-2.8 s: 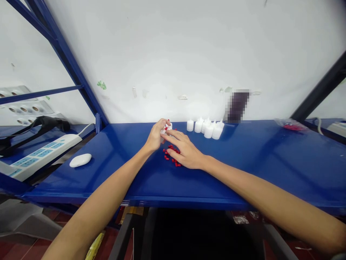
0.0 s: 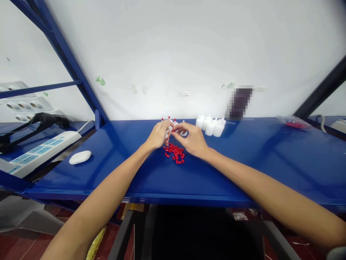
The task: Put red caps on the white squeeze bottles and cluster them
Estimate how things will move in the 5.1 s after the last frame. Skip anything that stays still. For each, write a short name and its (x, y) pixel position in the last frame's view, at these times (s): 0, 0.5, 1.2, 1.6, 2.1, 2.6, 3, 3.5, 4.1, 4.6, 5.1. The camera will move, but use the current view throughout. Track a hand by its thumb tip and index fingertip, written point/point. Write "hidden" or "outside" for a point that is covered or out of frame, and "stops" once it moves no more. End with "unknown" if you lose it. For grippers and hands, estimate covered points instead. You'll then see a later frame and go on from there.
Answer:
white squeeze bottle: (183, 130) (183, 130) (183, 130) (184, 128) (185, 129) (184, 126) (184, 128) (168, 133) (158, 127) (164, 130) (166, 130)
left hand: (171, 122)/(174, 129) (166, 129)/(166, 122) (164, 120)/(165, 122) (172, 133)/(175, 137) (171, 130)/(173, 136) (168, 121)/(173, 123) (168, 122)/(173, 122) (170, 121)/(175, 119) (159, 117)/(164, 120) (165, 124)/(166, 132) (166, 126)/(162, 136)
right hand: (174, 133)/(172, 131) (178, 131)/(177, 124) (174, 139)/(169, 131) (180, 132)/(178, 130) (185, 134)/(180, 126) (183, 129)/(178, 122) (183, 133)/(178, 124) (169, 140)/(162, 126) (177, 137)/(174, 141) (168, 145)/(166, 149) (174, 143)/(171, 148)

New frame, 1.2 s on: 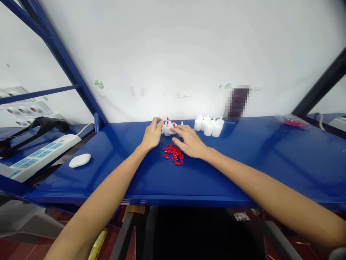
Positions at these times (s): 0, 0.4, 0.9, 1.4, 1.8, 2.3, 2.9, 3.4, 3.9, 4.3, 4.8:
white squeeze bottle: (182, 125) (182, 130) (183, 130) (182, 127) (182, 129) (166, 135) (157, 129) (163, 132) (164, 132) (168, 131) (169, 132)
left hand: (163, 122)/(164, 124) (171, 135)/(174, 138) (170, 131)/(172, 137) (166, 122)/(172, 124) (167, 123)/(172, 123) (169, 122)/(174, 121) (158, 119)/(163, 121) (164, 125)/(165, 133) (165, 127)/(161, 138) (167, 130)/(162, 140) (170, 129)/(171, 138)
right hand: (173, 140)/(168, 132) (179, 133)/(177, 131) (184, 134)/(179, 127) (182, 130)/(177, 123) (182, 134)/(177, 125) (168, 141)/(161, 128) (176, 139)/(173, 142) (167, 146)/(166, 150) (173, 144)/(170, 149) (179, 132)/(175, 130) (172, 133)/(176, 131)

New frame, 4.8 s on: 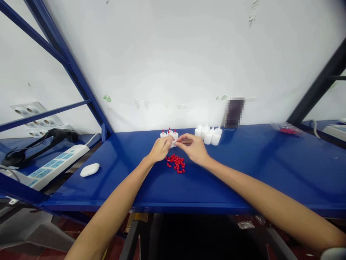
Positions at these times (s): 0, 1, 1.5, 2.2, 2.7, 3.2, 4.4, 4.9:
left hand: (173, 138)/(174, 146) (172, 141)/(166, 147) unknown
right hand: (175, 143)/(178, 140) (175, 148)/(176, 147) (174, 150)/(168, 136) (179, 148)/(174, 143) (178, 152)/(171, 152) (178, 152)/(175, 153) (174, 147)/(174, 142) (174, 150)/(176, 149)

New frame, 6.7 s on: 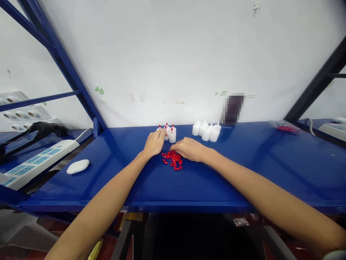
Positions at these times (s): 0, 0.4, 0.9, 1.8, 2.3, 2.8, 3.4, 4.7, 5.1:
white squeeze bottle: (172, 136) (172, 136) hidden hidden (171, 142) (173, 144) (169, 141) stops
white squeeze bottle: hidden hidden (166, 143) (161, 139) hidden hidden (165, 133) (162, 133) (164, 133)
left hand: (165, 129)/(167, 137) (165, 129)/(168, 138) (170, 134)/(173, 136) (162, 127)/(166, 130) (167, 134)/(172, 138) (172, 143)/(172, 142) (168, 131)/(172, 133) (161, 127)/(162, 124) (166, 130)/(164, 127)
right hand: (175, 149)/(171, 153) (175, 150)/(172, 152) (168, 141)/(169, 140) (171, 144)/(165, 136) (176, 151)/(168, 146) (177, 151)/(172, 152) (176, 140)/(174, 140) (171, 145)/(166, 134) (172, 146)/(166, 137)

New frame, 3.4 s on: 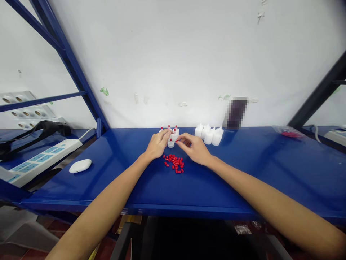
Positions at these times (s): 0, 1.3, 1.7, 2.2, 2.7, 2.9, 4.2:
white squeeze bottle: (208, 137) (208, 137) (208, 137) (202, 139) (196, 140) (193, 142) (172, 136)
left hand: (170, 133)/(174, 135) (163, 129)/(164, 126) (168, 132)/(166, 129) (158, 136)/(164, 131) (160, 134)/(162, 139) (160, 134)/(160, 142) (169, 131)/(175, 133)
right hand: (177, 143)/(176, 143) (172, 147)/(167, 136) (173, 148)/(167, 139) (198, 135)/(204, 132) (194, 137)/(191, 131) (194, 147)/(187, 138) (175, 144)/(175, 134)

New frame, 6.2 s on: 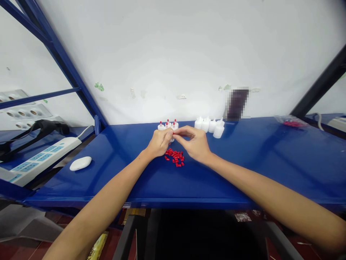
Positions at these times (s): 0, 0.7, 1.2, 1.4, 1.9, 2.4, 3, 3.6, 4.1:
white squeeze bottle: (169, 134) (163, 133) (160, 132) (159, 132) (158, 131) (159, 130) (169, 133) (169, 138) (165, 136)
left hand: (173, 131)/(172, 141) (167, 125)/(166, 137) (158, 120)/(164, 128) (157, 124)/(162, 131) (156, 128)/(160, 129) (159, 126)/(163, 130) (170, 135)/(170, 142) (175, 130)/(172, 145) (170, 125)/(170, 138)
right hand: (174, 136)/(174, 134) (171, 149)/(162, 140) (174, 139)/(169, 127) (172, 142)/(167, 130) (178, 144)/(169, 144) (177, 148)/(171, 151) (174, 135)/(175, 133) (173, 135)/(173, 134) (173, 140)/(172, 137)

